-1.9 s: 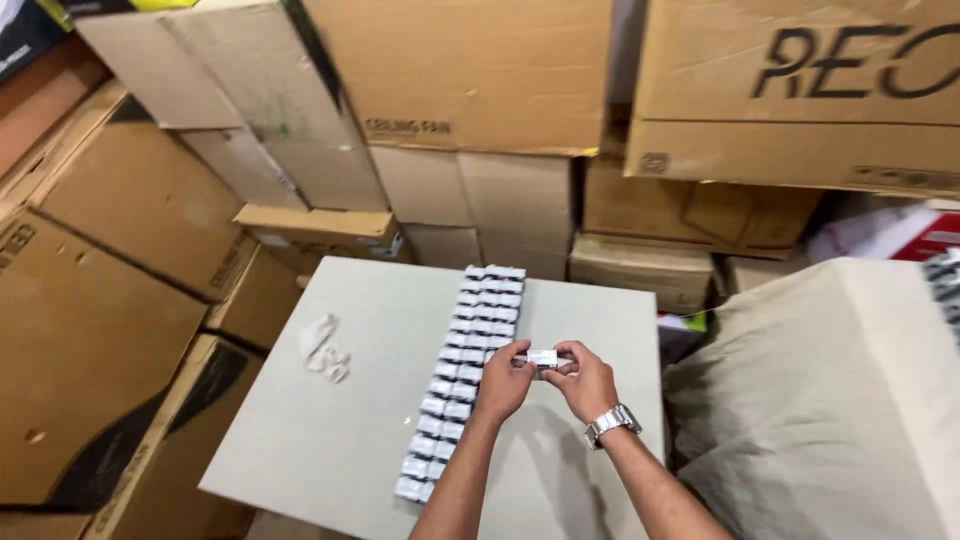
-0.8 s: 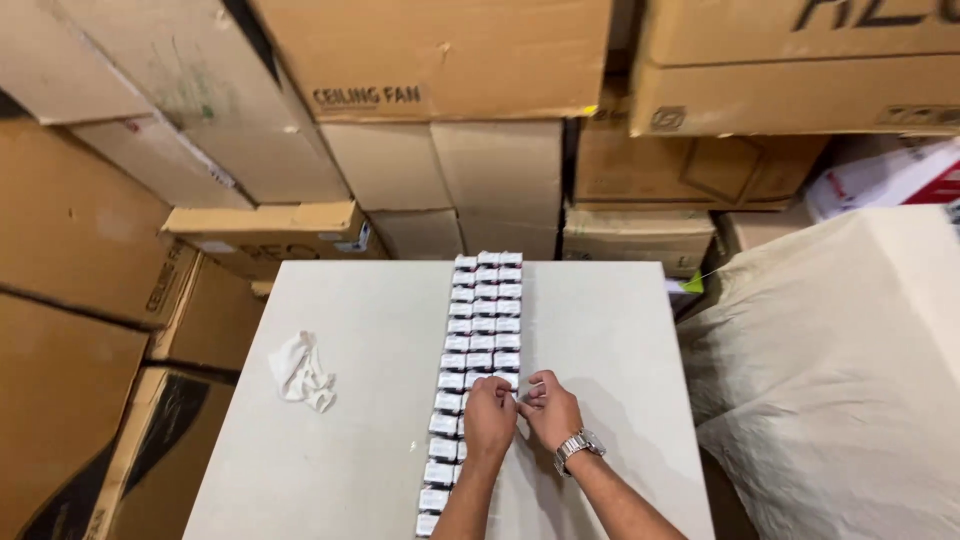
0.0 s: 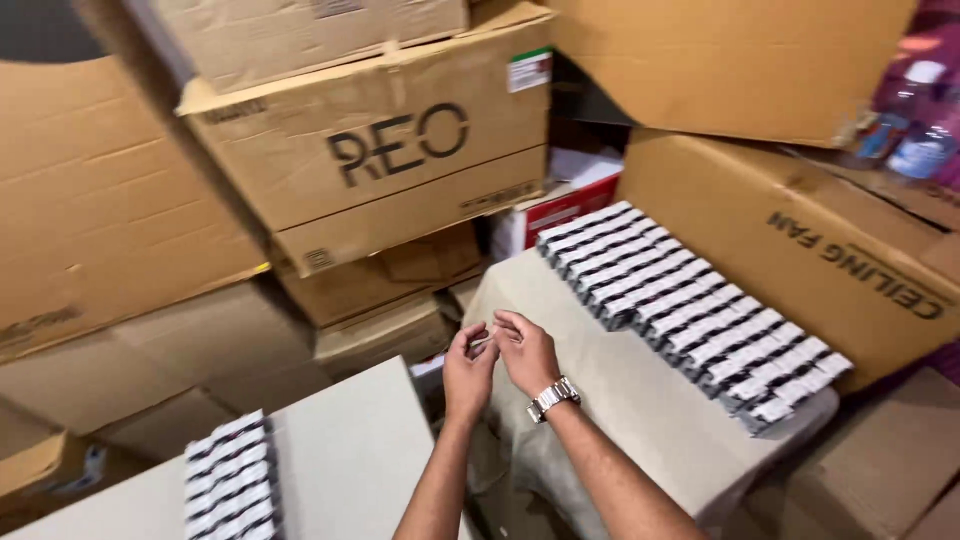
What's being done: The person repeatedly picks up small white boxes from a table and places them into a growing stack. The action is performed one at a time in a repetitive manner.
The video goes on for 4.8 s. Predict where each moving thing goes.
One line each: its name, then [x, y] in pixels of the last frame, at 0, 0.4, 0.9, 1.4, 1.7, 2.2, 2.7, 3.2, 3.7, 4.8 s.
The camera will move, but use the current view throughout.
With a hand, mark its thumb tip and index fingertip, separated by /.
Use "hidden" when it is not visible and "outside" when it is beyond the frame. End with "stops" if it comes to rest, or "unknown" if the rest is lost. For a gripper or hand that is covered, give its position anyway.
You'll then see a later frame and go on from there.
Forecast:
small white box: [618, 307] [619, 303] [621, 298] [598, 308] [532, 322] [315, 495] outside outside hidden hidden
left hand: [496, 345]/[482, 323] [602, 316]/[598, 298] [608, 325]/[597, 300] [583, 320]/[573, 308] [516, 330]/[508, 316] [312, 495]/[309, 477] outside outside outside [587, 306]/[590, 294]
right hand: [497, 330]/[495, 311] [621, 305]/[626, 290] [620, 323]/[629, 293] [599, 324]/[605, 298] [532, 338]/[540, 310] [324, 509]/[331, 469] outside outside outside [592, 302]/[616, 290]

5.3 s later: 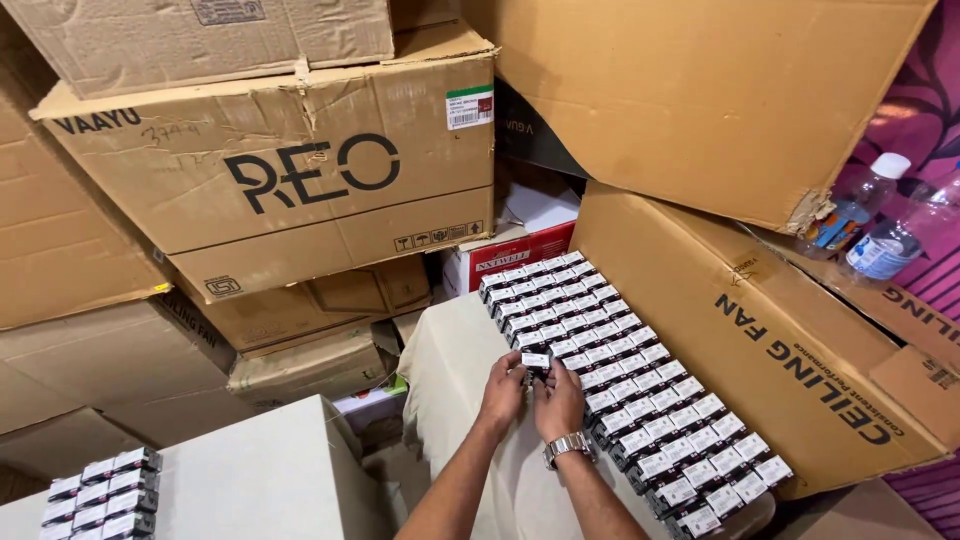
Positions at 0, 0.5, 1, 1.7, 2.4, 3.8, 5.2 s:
small white box: [535, 361] [422, 383] outside outside outside stops
small white box: [528, 339] [528, 339] hidden hidden hidden [529, 337] outside
left hand: [521, 365]/[520, 354] [406, 392]/[409, 373] outside outside outside [522, 354]/[514, 333] outside
right hand: [536, 383]/[554, 359] [421, 400]/[438, 368] outside outside outside [521, 366]/[545, 337] outside

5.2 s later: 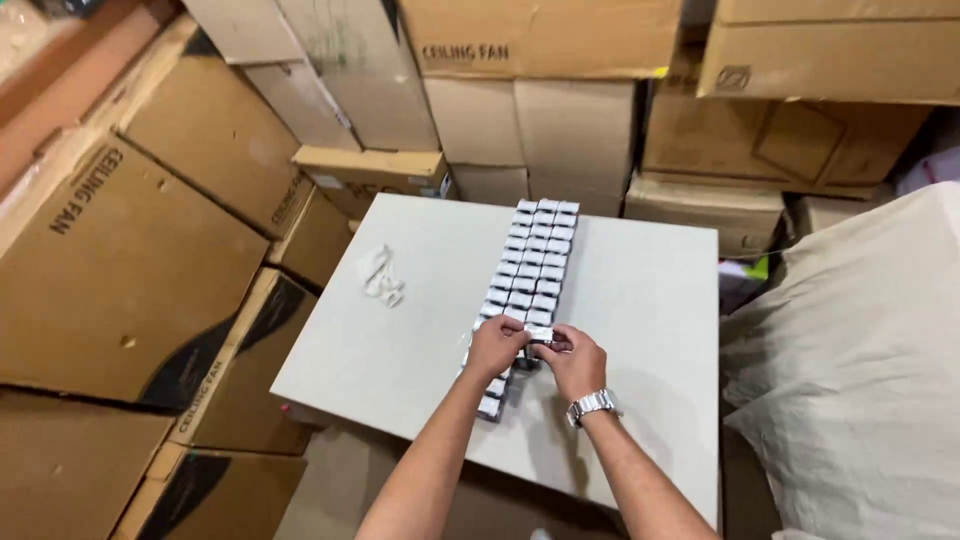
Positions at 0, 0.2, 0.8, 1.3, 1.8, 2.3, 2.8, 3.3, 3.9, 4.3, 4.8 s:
small white box: [540, 334] [527, 357] [526, 374] stops
small white box: outside outside outside outside outside outside outside outside outside [725, 279] [533, 380]
left hand: [527, 335]/[520, 328] [514, 364]/[513, 354] [509, 383]/[514, 345] [509, 389]/[514, 348] [567, 358]/[560, 307] [933, 279]/[898, 227] outside outside outside [705, 283]/[703, 273] [519, 380]/[521, 372]
right hand: [535, 351]/[553, 326] [522, 377]/[540, 355] [528, 400]/[550, 360] [527, 396]/[541, 361] [566, 374]/[589, 334] [911, 287]/outside outside outside outside [715, 297]/[743, 275] [528, 397]/[543, 377]

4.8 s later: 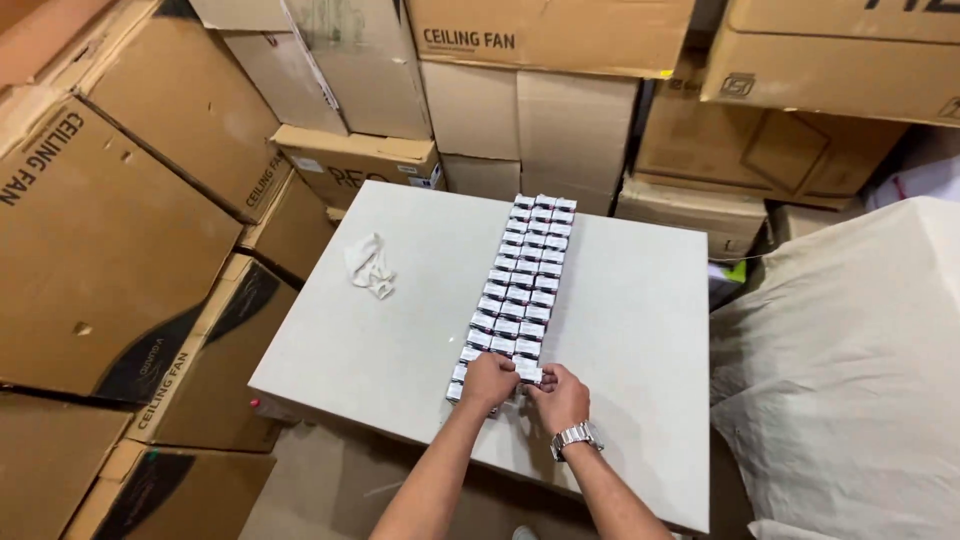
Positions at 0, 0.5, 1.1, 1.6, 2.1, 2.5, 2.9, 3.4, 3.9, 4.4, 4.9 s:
small white box: outside outside outside outside outside outside outside [677, 275] [523, 378] [517, 396] [518, 400]
left hand: [514, 374]/[516, 366] [504, 386]/[506, 376] [626, 330]/[627, 315] [937, 272]/[940, 251] outside outside [948, 236]/[946, 223] [669, 284]/[656, 265] [512, 388]/[509, 371] [503, 403]/[510, 393] [509, 394]/[515, 388]
right hand: [525, 391]/[538, 371] [519, 400]/[533, 379] [630, 340]/[661, 329] outside outside outside outside [679, 293]/[699, 268] [518, 399]/[534, 375] [522, 415]/[530, 395] [525, 408]/[543, 384]

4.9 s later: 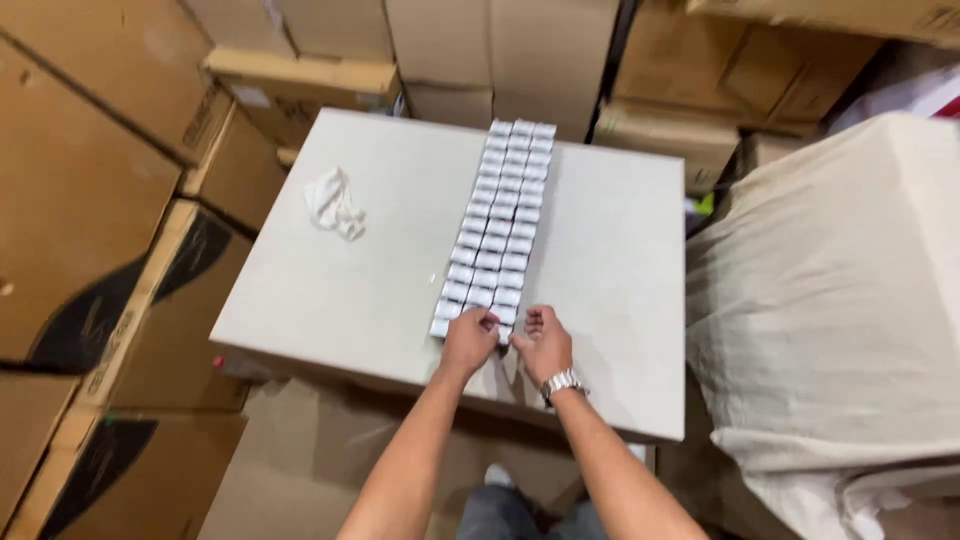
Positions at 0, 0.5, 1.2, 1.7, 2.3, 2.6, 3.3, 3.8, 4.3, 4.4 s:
small white box: outside outside outside outside [841, 156] [666, 198] [607, 180] [592, 146] [569, 138] [565, 141]
left hand: [493, 327]/[499, 322] [718, 248]/[716, 232] outside outside [843, 145]/[844, 143] [656, 197]/[657, 190] [594, 182]/[589, 175] [582, 146]/[577, 143] [560, 130]/[558, 117] [558, 134]/[558, 121]
right hand: [511, 339]/[528, 315] [728, 249]/[761, 231] outside outside [847, 165]/[885, 141] [671, 212]/[697, 188] [610, 192]/[629, 167] [597, 153]/[610, 129] [569, 149]/[579, 133] [567, 151]/[577, 135]

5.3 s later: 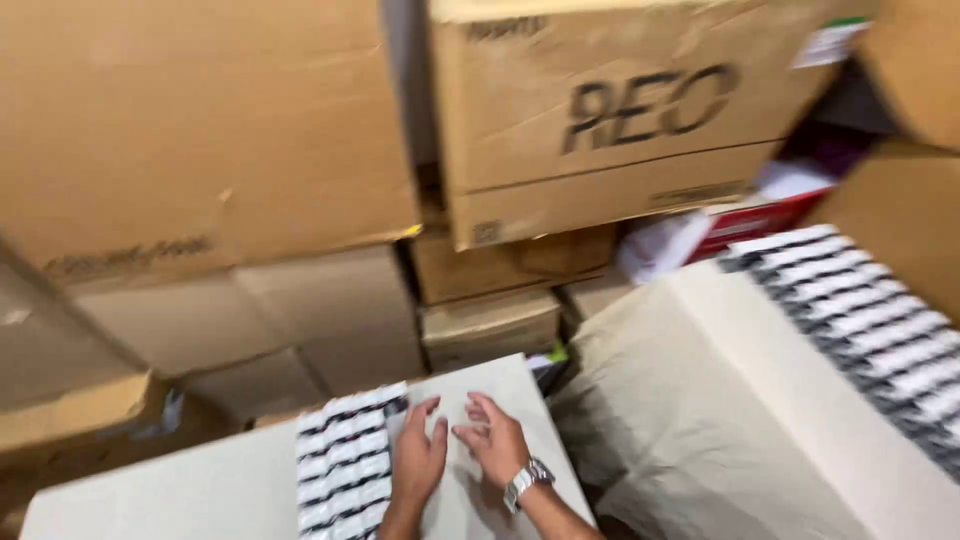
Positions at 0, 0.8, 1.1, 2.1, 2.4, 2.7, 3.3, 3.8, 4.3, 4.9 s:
small white box: [746, 247] [746, 247] [756, 240] [644, 296] [487, 376] [399, 407] [393, 410] [393, 412] [393, 412] hidden
left hand: [440, 418]/[438, 400] [759, 313]/[737, 289] [746, 263]/[735, 237] [648, 308]/[639, 280] [481, 395]/[465, 370] [379, 434]/[388, 406] [379, 429]/[381, 402] [397, 419]/[386, 396] [624, 449]/[607, 413] outside
right hand: [455, 431]/[468, 395] [758, 323]/[761, 294] [777, 285]/[779, 259] [660, 314]/[655, 282] [502, 393]/[496, 359] [408, 423]/[408, 391] [405, 422]/[411, 375] [410, 427]/[422, 386] [630, 449]/[617, 411] outside

